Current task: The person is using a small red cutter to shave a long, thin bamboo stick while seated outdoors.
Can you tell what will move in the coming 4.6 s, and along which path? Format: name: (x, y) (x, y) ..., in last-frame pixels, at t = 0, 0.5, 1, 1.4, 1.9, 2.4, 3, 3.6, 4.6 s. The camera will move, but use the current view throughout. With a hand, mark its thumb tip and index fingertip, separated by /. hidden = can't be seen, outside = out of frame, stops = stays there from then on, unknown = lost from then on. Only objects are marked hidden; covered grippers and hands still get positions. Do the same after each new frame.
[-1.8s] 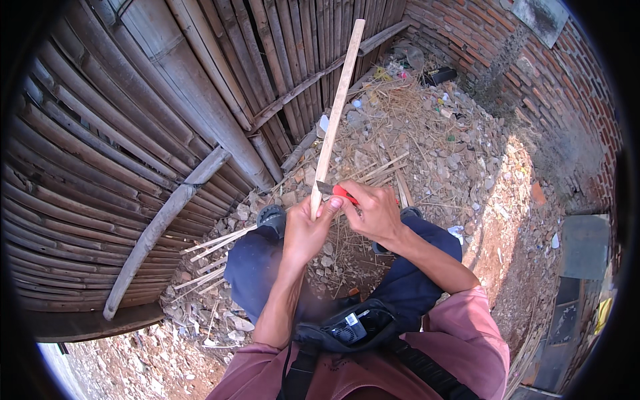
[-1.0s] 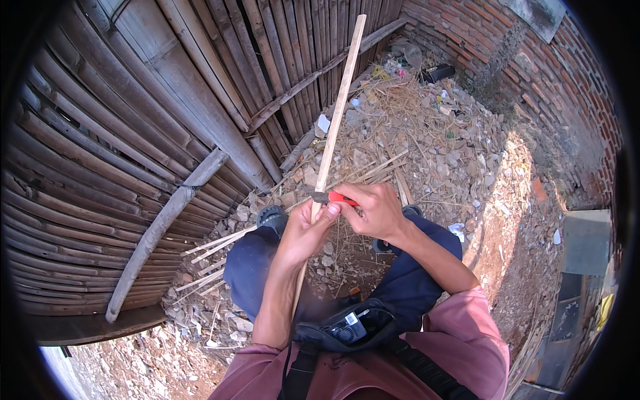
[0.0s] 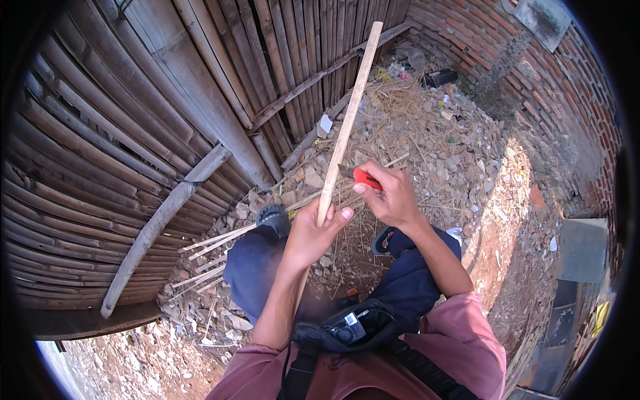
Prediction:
small red cutter: (364, 178) (345, 201) (344, 199) (341, 199) (342, 193) (343, 198) (342, 188) (346, 195) (351, 181)
left hand: (350, 207)/(332, 220) (348, 211)/(339, 209) (343, 207)/(333, 211) (339, 206)/(332, 212) (340, 201)/(340, 203) (343, 205)/(343, 211) (336, 197)/(325, 218) (349, 209)/(337, 218) (343, 201)/(335, 215)
right hand: (354, 186)/(357, 176) (344, 210)/(344, 200) (344, 207)/(344, 199) (339, 206)/(342, 197) (340, 200)/(342, 192) (342, 205)/(343, 197) (337, 196)/(341, 188) (341, 204)/(345, 194) (340, 187)/(349, 182)

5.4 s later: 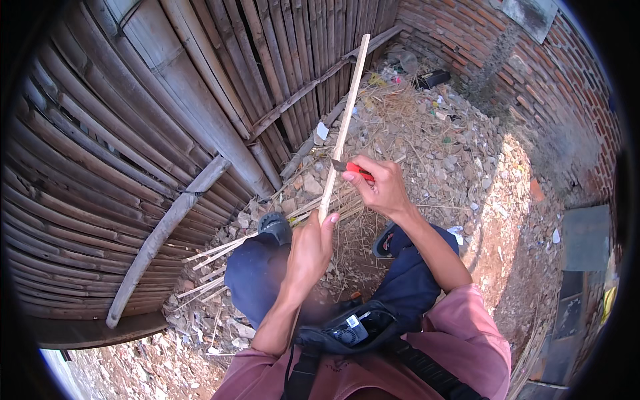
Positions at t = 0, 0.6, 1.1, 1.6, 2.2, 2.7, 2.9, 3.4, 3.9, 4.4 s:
long thin bamboo stick: (329, 188) (325, 257) (307, 218) (347, 171) (353, 149) (339, 151) (339, 151) (338, 150) (337, 151) (332, 148)
small red cutter: (355, 169) (400, 95) (409, 125) (410, 124) (380, 127) (356, 167) (354, 169) (350, 168) stops
left hand: (331, 214)/(324, 220) (327, 271)/(317, 274) (308, 232)/(304, 242) (354, 179)/(344, 191) (355, 163)/(361, 163) (351, 179)/(341, 174) (355, 182)/(344, 172) (352, 179)/(343, 161) (348, 174)/(344, 161) (345, 174)/(341, 162)
right hand: (342, 177)/(352, 170) (392, 96)/(394, 102) (401, 130)/(403, 126) (408, 129)/(400, 124) (379, 134)/(370, 130) (352, 174)/(356, 165) (348, 178)/(353, 167) (350, 177)/(350, 163) (349, 174)/(352, 166) (347, 173)/(351, 165)

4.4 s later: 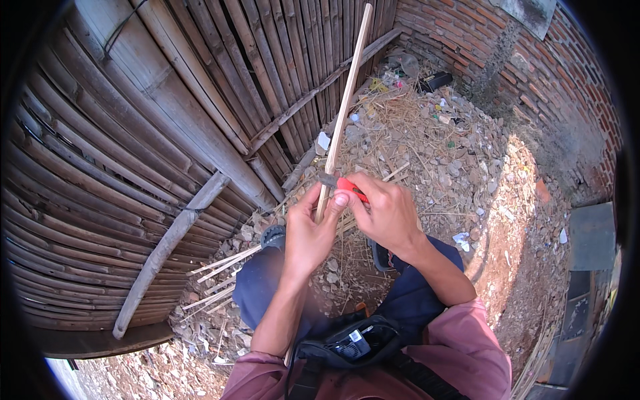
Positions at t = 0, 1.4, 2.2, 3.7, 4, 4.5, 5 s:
left hand: (344, 194)/(340, 180) (341, 193)/(340, 191) (338, 196)/(342, 201) (347, 200)/(330, 193) (348, 200)/(334, 195) stops

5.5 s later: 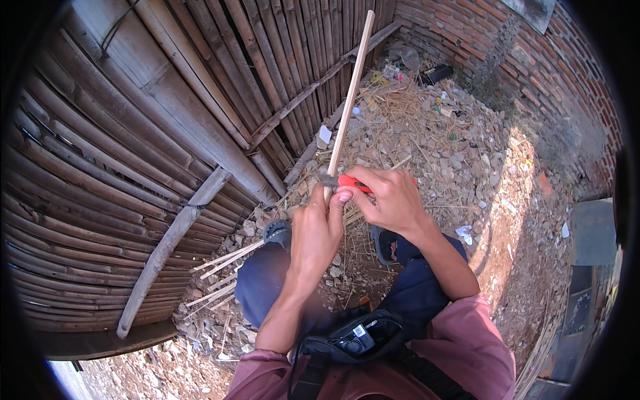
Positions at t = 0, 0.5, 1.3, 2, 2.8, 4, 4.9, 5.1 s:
long thin bamboo stick: (332, 169) (328, 179) (325, 189) (325, 177) (324, 176) (321, 175) (323, 174) (324, 170)
small red cutter: (348, 181) (346, 174) (421, 103) (342, 189) (340, 186) (339, 184) stops
left hand: (345, 188)/(333, 193) (340, 183)/(329, 199) (339, 195)/(325, 206) (346, 199)/(324, 200) (342, 197)/(322, 197) stops
right hand: (348, 191)/(349, 179) (347, 182)/(350, 172) (413, 108)/(412, 113) (342, 199)/(340, 186) (342, 197)/(342, 186) (343, 195)/(344, 183) (337, 192)/(342, 184) (336, 189)/(343, 182)

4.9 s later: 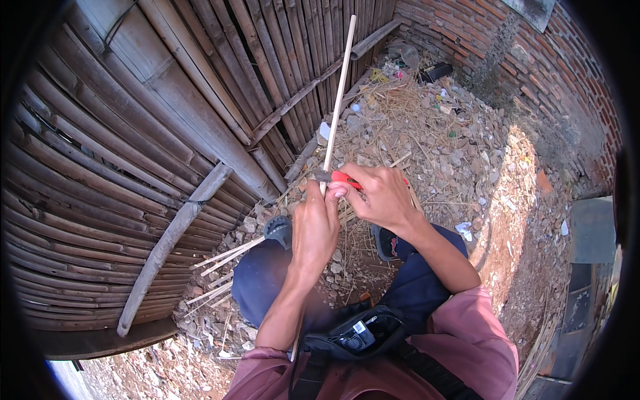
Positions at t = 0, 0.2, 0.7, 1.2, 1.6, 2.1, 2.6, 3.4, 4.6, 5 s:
long thin bamboo stick: (326, 168) (327, 164) (320, 177) (314, 180) (323, 194) (335, 191) (316, 177) (326, 170) stops
small red cutter: (341, 177) (341, 174) (338, 169) (333, 169) (364, 111) (415, 53) (382, 102) (349, 184) (339, 182) (338, 182)
left hand: (336, 186)/(323, 194) (337, 185)/(323, 191) (332, 185)/(315, 193) (325, 188)/(310, 197) (331, 200)/(317, 208) (341, 198)/(337, 208) (303, 177)/(341, 194) (345, 195)/(332, 175) (344, 193)/(334, 182) (343, 192)/(334, 181)
right hand: (340, 186)/(345, 178) (339, 183)/(346, 176) (333, 176)/(342, 170) (330, 177)/(337, 169) (357, 118)/(364, 117) (412, 52)/(408, 58) (370, 111)/(366, 108) (349, 193)/(349, 178) (344, 192)/(335, 172) (342, 192)/(334, 172)

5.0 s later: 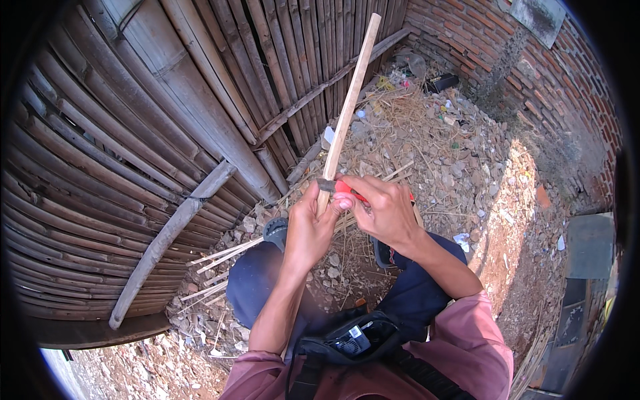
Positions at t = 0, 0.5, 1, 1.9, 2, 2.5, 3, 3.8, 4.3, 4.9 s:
small red cutter: (344, 187) (342, 184) (344, 184) (342, 181) (344, 181) (344, 183) (342, 183) (341, 173) (334, 164) (360, 91)
left hand: (348, 197)/(340, 185) (346, 193)/(336, 184) (345, 195)/(338, 191) (342, 189)/(333, 188) (345, 190)/(333, 191) (343, 192)/(336, 194) (338, 192)/(336, 189) (339, 181)/(331, 194) (334, 178)/(325, 186) (329, 181)/(329, 194)
right hand: (348, 197)/(341, 177) (346, 192)/(343, 176) (346, 193)/(342, 177) (344, 188)/(341, 175) (346, 189)/(343, 176) (346, 191)/(342, 177) (344, 191)/(342, 176) (343, 181)/(340, 164) (336, 167)/(333, 151) (356, 93)/(360, 87)

